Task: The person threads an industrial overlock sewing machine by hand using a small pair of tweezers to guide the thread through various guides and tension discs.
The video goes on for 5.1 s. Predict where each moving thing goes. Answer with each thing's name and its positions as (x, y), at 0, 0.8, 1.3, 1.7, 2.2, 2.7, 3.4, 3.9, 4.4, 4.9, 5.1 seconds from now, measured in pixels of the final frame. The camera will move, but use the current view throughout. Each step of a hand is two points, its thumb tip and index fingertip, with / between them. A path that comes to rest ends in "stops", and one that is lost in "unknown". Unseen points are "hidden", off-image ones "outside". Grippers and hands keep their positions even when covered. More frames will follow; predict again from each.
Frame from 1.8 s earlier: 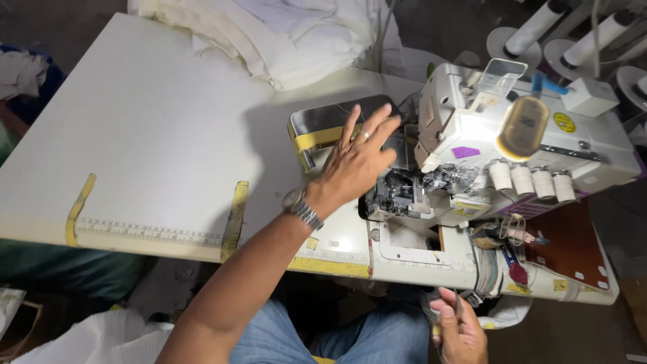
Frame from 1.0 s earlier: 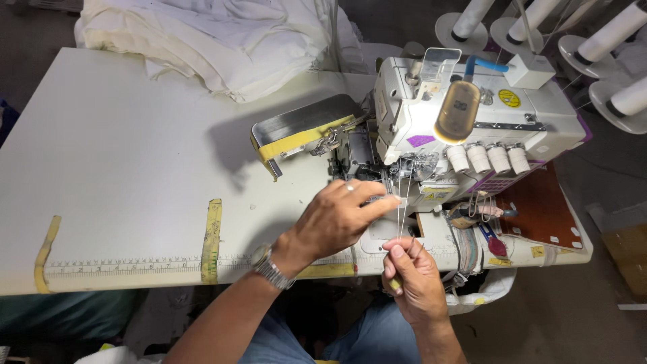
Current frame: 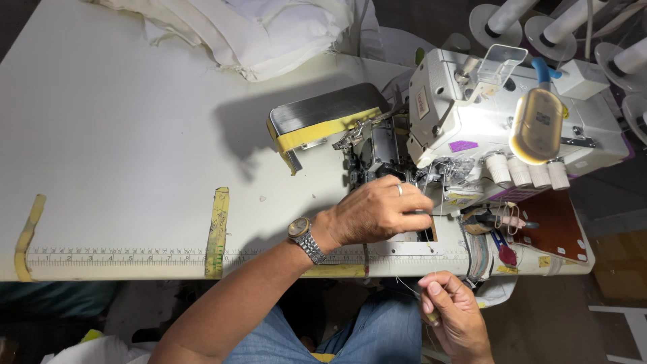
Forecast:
metal tweezers: (433, 315) (532, 260) (495, 270) (461, 279) (410, 292) (411, 292) (405, 288) (400, 287) (470, 282) (536, 278) (461, 245)
red and blue thread snips: (504, 251) (504, 251) (510, 246) (479, 307) (410, 276) (406, 276) (400, 268) (398, 268) (561, 216) (553, 218) (553, 218)
white thread: (425, 182) (429, 192) (422, 224) (410, 233) (408, 226) (410, 223) (396, 217) (399, 211) (412, 198) (423, 178) (421, 186)
left hand: (420, 206)/(418, 219) (428, 230)/(424, 230) (412, 266)/(408, 273) (405, 272)/(406, 268) (391, 269)/(390, 271) (389, 267)/(388, 270) (387, 265)/(386, 269) (382, 268)/(383, 274) (397, 203)/(388, 183) (418, 188)/(407, 180) (413, 203)/(408, 204)
right hand: (431, 286)/(421, 284) (522, 261)/(528, 271) (498, 245)/(510, 246) (478, 292)/(486, 281) (409, 285)/(408, 267) (408, 285)/(406, 266) (405, 278)/(400, 260) (408, 282)/(396, 262) (560, 227)/(566, 211) (526, 267)/(518, 258) (449, 235)/(445, 225)

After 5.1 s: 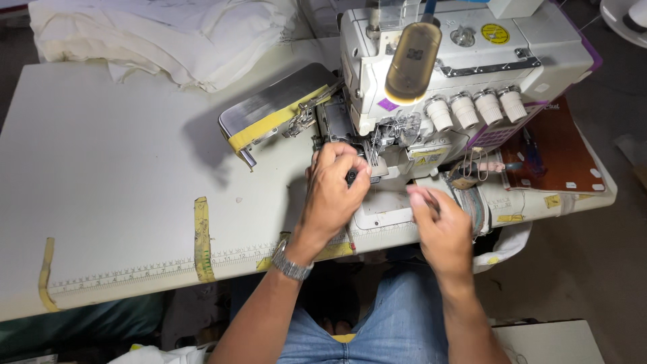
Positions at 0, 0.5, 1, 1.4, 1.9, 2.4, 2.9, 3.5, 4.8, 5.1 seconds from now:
metal tweezers: (431, 203) (423, 198) (397, 211) (419, 220) hidden hidden hidden hidden (362, 200) (364, 203)
white thread: (372, 154) (362, 178) (376, 178) (365, 150) (362, 160) (357, 157) (356, 155) (359, 154) (363, 159) (364, 161)
left hand: (366, 172)/(364, 174) (353, 207)/(357, 209) (350, 203)/(369, 196) (364, 190)/(365, 190) (350, 198)/(352, 201) (339, 192)/(340, 194) (337, 188)/(336, 190) (341, 188)/(344, 186) (347, 193)/(354, 192) (352, 196)/(357, 192)
right hand: (416, 196)/(412, 187) (413, 198)/(412, 189) (375, 207)/(371, 204) (396, 217)/(395, 204) (615, 154)/(609, 139) (518, 107)/(527, 115) (525, 119)/(526, 118) (581, 123)/(579, 123) (364, 215)/(367, 198) (364, 214)/(365, 198)

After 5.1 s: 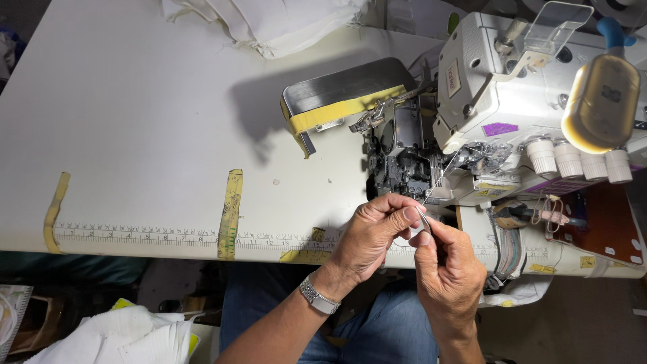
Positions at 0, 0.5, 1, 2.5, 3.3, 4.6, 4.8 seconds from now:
metal tweezers: (426, 224) (416, 228) (474, 246) (474, 197) stops
white thread: (439, 180) (420, 175) (426, 174) (431, 155) (431, 154) (429, 159) (429, 159)
left hand: (415, 214)/(420, 211) (379, 190)/(390, 192) (357, 177)/(369, 185) (434, 149)/(436, 151) (435, 149)/(433, 152) stops
right hand: (424, 237)/(427, 220) (414, 250)/(424, 216) (447, 219)/(457, 216) (455, 174)/(463, 171) stops

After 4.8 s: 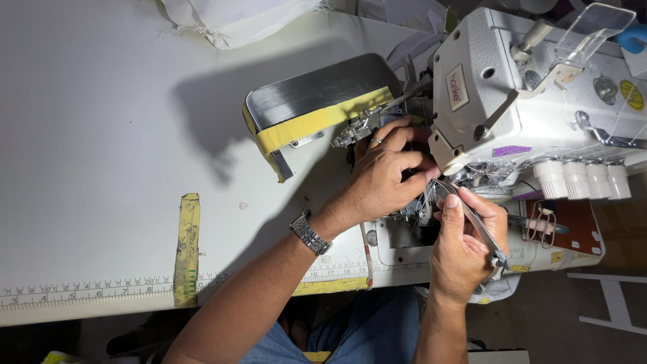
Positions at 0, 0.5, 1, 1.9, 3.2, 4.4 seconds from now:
metal tweezers: (476, 221) (477, 221) (478, 222) (474, 222) (598, 350) (509, 299)
white thread: (433, 188) (433, 187) (433, 188) (431, 177) (384, 149) (384, 149)
white thread: hidden hidden hidden hidden (470, 225) (464, 241)
left hand: (435, 172)/(429, 172) (438, 171)/(435, 170) (438, 171)/(426, 174) (417, 167)/(421, 162) (441, 262)/(462, 258) outside/(431, 360)
right hand: (456, 197)/(465, 193) (457, 196)/(465, 194) (458, 196)/(467, 194) (455, 199)/(467, 194) (573, 334)/(572, 310) (478, 291)/(473, 298)

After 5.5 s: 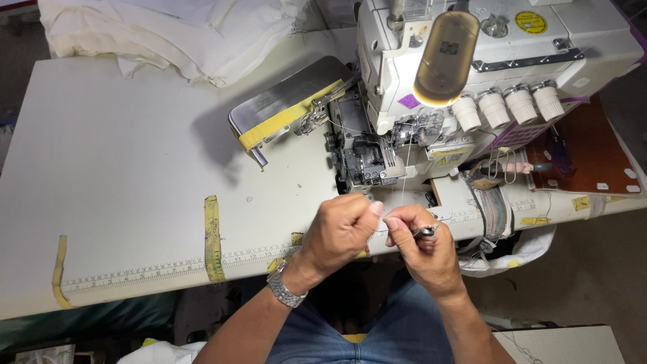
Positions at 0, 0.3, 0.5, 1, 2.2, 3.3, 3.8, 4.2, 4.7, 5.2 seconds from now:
metal tweezers: (423, 233) (425, 227) (421, 227) (457, 256) (398, 218) (411, 168) (409, 165) (410, 163) (411, 168) (421, 174)
white thread: (405, 177) (405, 178) (405, 178) (377, 188) (389, 190) (400, 141) (394, 138) (399, 135) (396, 136) (401, 144)
left hand: (380, 209)/(358, 231) (380, 220)/(387, 202) (382, 213)/(388, 211) (354, 209)/(357, 210) (379, 205)/(380, 206) (330, 195)/(331, 193) (330, 195)/(333, 195) (330, 195)/(332, 195) (346, 184)/(348, 180) (398, 152)/(395, 137)
right hand: (390, 219)/(384, 223) (391, 217)/(386, 222) (389, 217)/(384, 220) (443, 261)/(433, 239) (409, 226)/(400, 216) (409, 156)/(406, 161) (407, 151)/(405, 156) (412, 149)/(403, 153) (408, 156)/(404, 161) (421, 158)/(406, 158)

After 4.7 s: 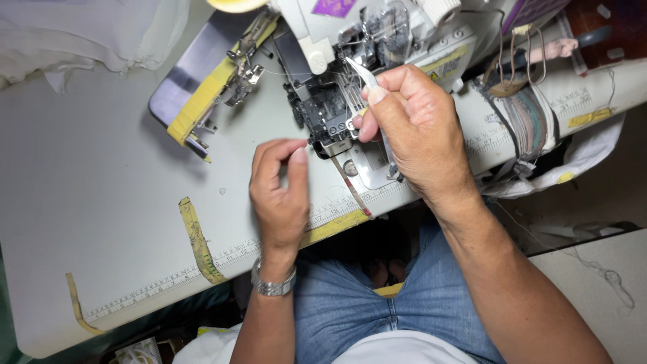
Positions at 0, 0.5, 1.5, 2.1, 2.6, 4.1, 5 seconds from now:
metal tweezers: (378, 106) (400, 108) (389, 101) (385, 102) (380, 102) (370, 73) (369, 67)
white thread: (344, 66) (357, 74) (355, 85) (358, 78) (349, 76) (344, 61) (345, 55)
left hand: (301, 153)/(306, 145) (352, 89)/(346, 68) (343, 101)/(343, 98) (357, 104)/(351, 74) (350, 89)/(353, 90) (344, 92)/(340, 78) (348, 81)/(348, 83)
right hand: (369, 91)/(366, 99) (392, 86)/(374, 90) (396, 110)/(385, 107) (397, 110)/(389, 108) (392, 113)/(385, 106) (370, 78)/(369, 91) (374, 73)/(367, 82)

